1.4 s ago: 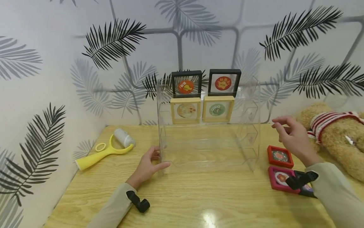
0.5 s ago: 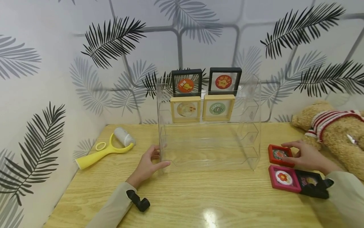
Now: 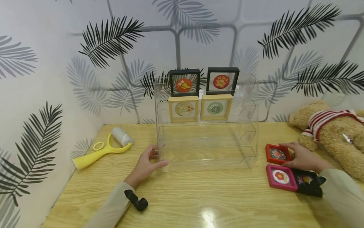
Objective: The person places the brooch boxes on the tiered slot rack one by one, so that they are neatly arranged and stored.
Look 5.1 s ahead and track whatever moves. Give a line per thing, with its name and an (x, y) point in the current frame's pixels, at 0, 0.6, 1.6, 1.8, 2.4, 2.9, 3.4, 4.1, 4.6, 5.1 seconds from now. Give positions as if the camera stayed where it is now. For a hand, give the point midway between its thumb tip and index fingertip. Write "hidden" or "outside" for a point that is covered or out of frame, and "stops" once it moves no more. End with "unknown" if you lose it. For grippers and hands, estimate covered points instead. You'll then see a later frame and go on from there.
red square brooch box: (278, 154) (278, 149) (265, 146) (255, 149) (225, 141) (209, 126) (199, 131) (192, 137) stops
right hand: (273, 152) (272, 148) (263, 140) (256, 139) (228, 132) (214, 121) (203, 124) (196, 131) (214, 138) (240, 159)

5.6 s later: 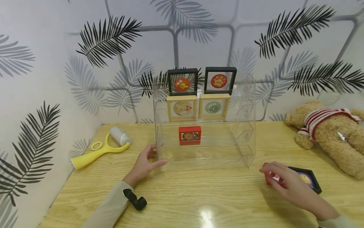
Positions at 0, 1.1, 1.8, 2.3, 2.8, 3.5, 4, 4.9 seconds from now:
pink brooch box with flower brooch: (275, 176) (277, 174) (270, 166) (266, 160) (250, 147) (223, 128) (215, 134) (215, 134)
right hand: (258, 170) (268, 170) (264, 163) (264, 149) (249, 134) (227, 120) (220, 126) (242, 141)

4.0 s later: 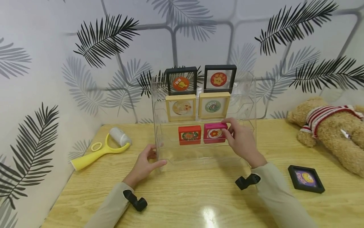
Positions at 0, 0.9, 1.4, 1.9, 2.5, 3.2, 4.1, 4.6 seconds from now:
black brooch box with purple and yellow brooch: (306, 179) (306, 179) (306, 179) (306, 179) (315, 182) (309, 188) (217, 167) (196, 156)
right hand: (220, 125) (243, 140) (278, 160) (296, 168) (301, 174) (284, 170) (222, 154) (203, 149)

